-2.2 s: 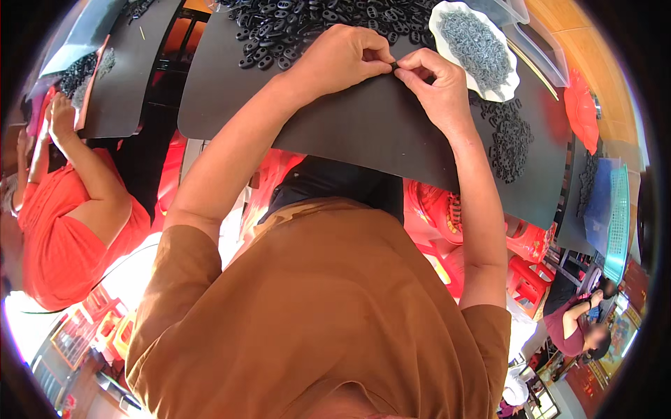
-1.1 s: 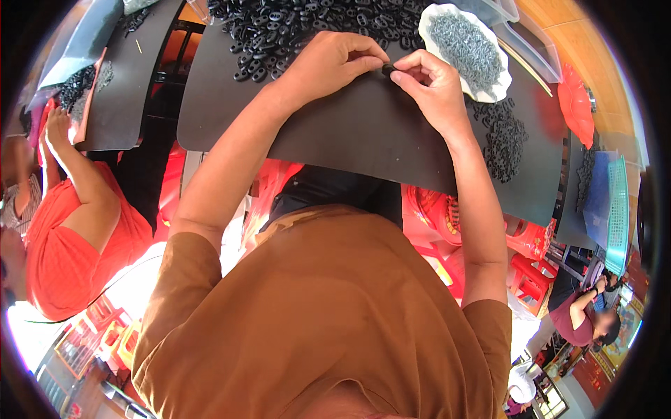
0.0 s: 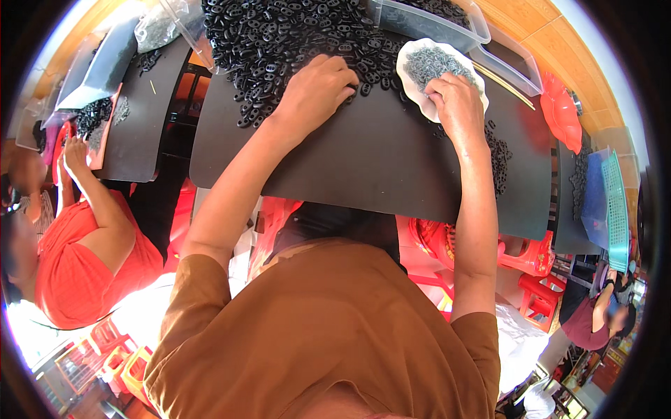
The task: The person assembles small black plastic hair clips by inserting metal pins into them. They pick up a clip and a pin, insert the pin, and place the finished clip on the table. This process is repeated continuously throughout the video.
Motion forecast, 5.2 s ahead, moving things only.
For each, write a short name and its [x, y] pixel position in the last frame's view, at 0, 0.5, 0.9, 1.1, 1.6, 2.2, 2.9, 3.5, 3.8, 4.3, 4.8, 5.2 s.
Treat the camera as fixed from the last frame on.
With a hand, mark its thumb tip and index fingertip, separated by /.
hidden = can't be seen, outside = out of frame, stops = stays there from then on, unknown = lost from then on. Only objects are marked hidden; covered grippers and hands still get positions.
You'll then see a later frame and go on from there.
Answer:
black oval plastic clip: hidden hidden [352, 112] [352, 112] [354, 121] [383, 136] [374, 94] [378, 99] [374, 91] [377, 101] stops
left hand: [349, 88]/[354, 79] [325, 104]/[328, 96] [339, 118]/[341, 111] [339, 123]/[342, 117] [345, 120]/[343, 111] [352, 97]/[360, 84] [371, 95]/[375, 86] [377, 100]/[377, 98] [372, 92]/[373, 96] [372, 104]/[370, 104] [372, 111]/[368, 112] [372, 110]/[370, 112]
right hand: [434, 97]/[431, 92] [432, 95]/[429, 90] [434, 85]/[435, 82] [446, 96]/[447, 89] [453, 190]/[454, 179] [432, 151]/[434, 147] [382, 97]/[377, 87] [381, 103]/[381, 99] [386, 97]/[384, 92] [387, 100]/[385, 97] [382, 107]/[382, 104] [383, 106]/[380, 100]

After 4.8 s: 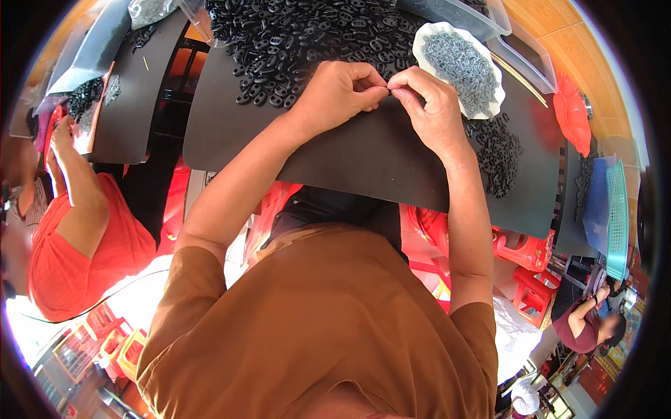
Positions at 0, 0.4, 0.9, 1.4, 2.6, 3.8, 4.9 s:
black oval plastic clip: [389, 89] [388, 86] [389, 84] [390, 82] hidden [389, 63] [394, 75]
left hand: [384, 92]/[379, 93] [384, 91]/[381, 93] [385, 92]/[382, 94] [386, 84]/[384, 87] [379, 78]/[385, 68] [379, 67]/[384, 56] [385, 76]/[391, 69]
right hand: [396, 88]/[396, 86] [396, 88]/[394, 81] [392, 88]/[395, 87] [394, 80]/[395, 81] [419, 71]/[422, 67] [399, 86]/[397, 78] [395, 85]/[399, 73]

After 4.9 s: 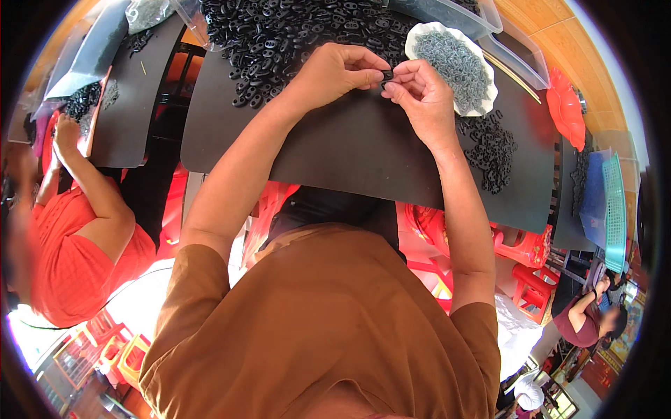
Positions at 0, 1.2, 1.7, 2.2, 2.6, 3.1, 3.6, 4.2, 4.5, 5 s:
left hand: [378, 76]/[384, 69] [372, 84]/[379, 76] [373, 83]/[377, 75] [372, 84]/[375, 78] [370, 84]/[373, 79] [373, 80]/[376, 72] [368, 69]/[372, 62] [320, 73]/[331, 65] [319, 103]/[328, 91] [330, 95]/[338, 85]
right hand: [388, 85]/[392, 73] [383, 89]/[387, 82] [382, 89]/[385, 82] [383, 91]/[389, 89] [384, 89]/[389, 91] [384, 92]/[390, 93] [454, 11]/[457, 4] [447, 82]/[448, 79] [419, 86]/[416, 82] [396, 119]/[389, 115]

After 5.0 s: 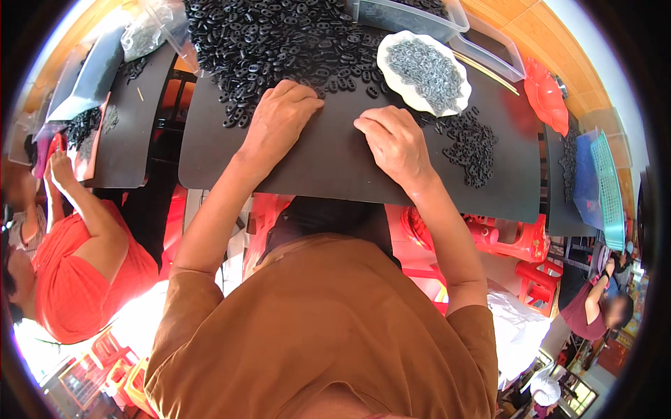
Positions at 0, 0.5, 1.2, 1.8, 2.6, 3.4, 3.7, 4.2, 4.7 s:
bunch of small black plastic pieces: [440, 122] [440, 122] [423, 121] [406, 128] [406, 132] [400, 131] [392, 148] stops
left hand: [311, 111]/[317, 101] [323, 112]/[336, 104] [328, 111]/[342, 105] [356, 129]/[369, 112] [388, 147]/[400, 111] [393, 134]/[406, 103] [373, 144]/[390, 118] [366, 150]/[383, 127] [381, 140]/[387, 126]
right hand: [373, 127]/[366, 124] [456, 144]/[466, 131] [415, 142]/[436, 114] [398, 156]/[416, 124] [398, 151]/[422, 119] [396, 142]/[409, 111] [389, 162]/[393, 128] [421, 161]/[429, 143] [421, 152]/[420, 148]

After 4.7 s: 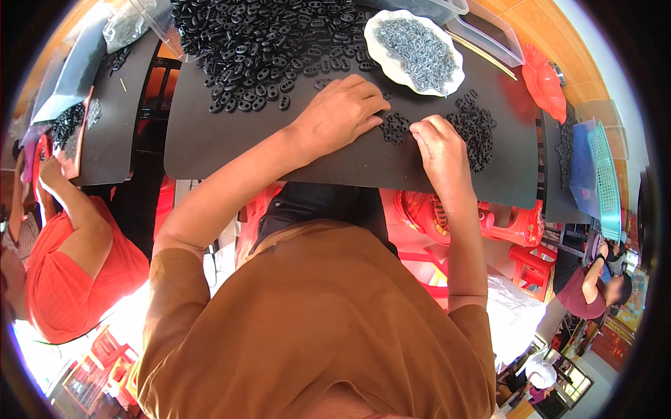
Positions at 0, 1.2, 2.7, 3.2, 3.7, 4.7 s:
left hand: [376, 122]/[383, 108] [384, 109]/[382, 109] [377, 76]/[383, 73] [404, 132]/[410, 122] [410, 125]/[406, 124] [345, 126]/[346, 119]
right hand: [418, 134]/[418, 130] [429, 145]/[431, 142] [452, 84]/[440, 82] [446, 122]/[445, 115] [443, 121]/[446, 117] [364, 120]/[363, 104]

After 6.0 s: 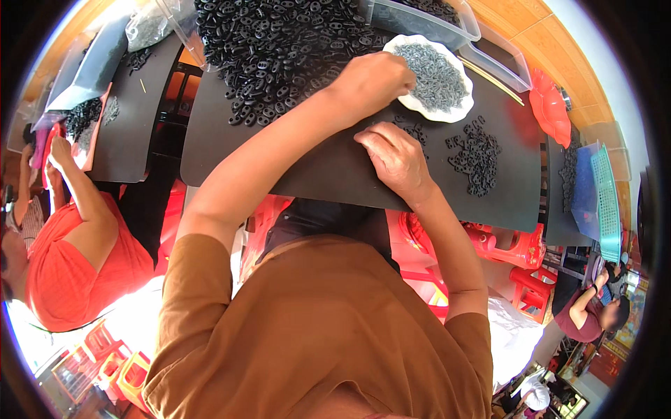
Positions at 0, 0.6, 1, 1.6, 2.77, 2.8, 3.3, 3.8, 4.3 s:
small black plastic piece: hidden hidden hidden hidden hidden hidden hidden [437, 87] [407, 95]
left hand: [403, 90]/[405, 83] [418, 81]/[419, 77] [421, 81]/[420, 76] [426, 89]/[424, 90] [433, 90]/[433, 83] [435, 91]/[435, 83] [438, 84]/[440, 77] [431, 85]/[435, 75] [401, 92]/[398, 89]
right hand: [368, 143]/[363, 140] [385, 131]/[385, 126] [395, 123]/[396, 118] [430, 92]/[432, 82] [438, 90]/[435, 91] [438, 90]/[435, 91] [446, 84]/[442, 83] [441, 85]/[438, 84] [412, 95]/[415, 91]

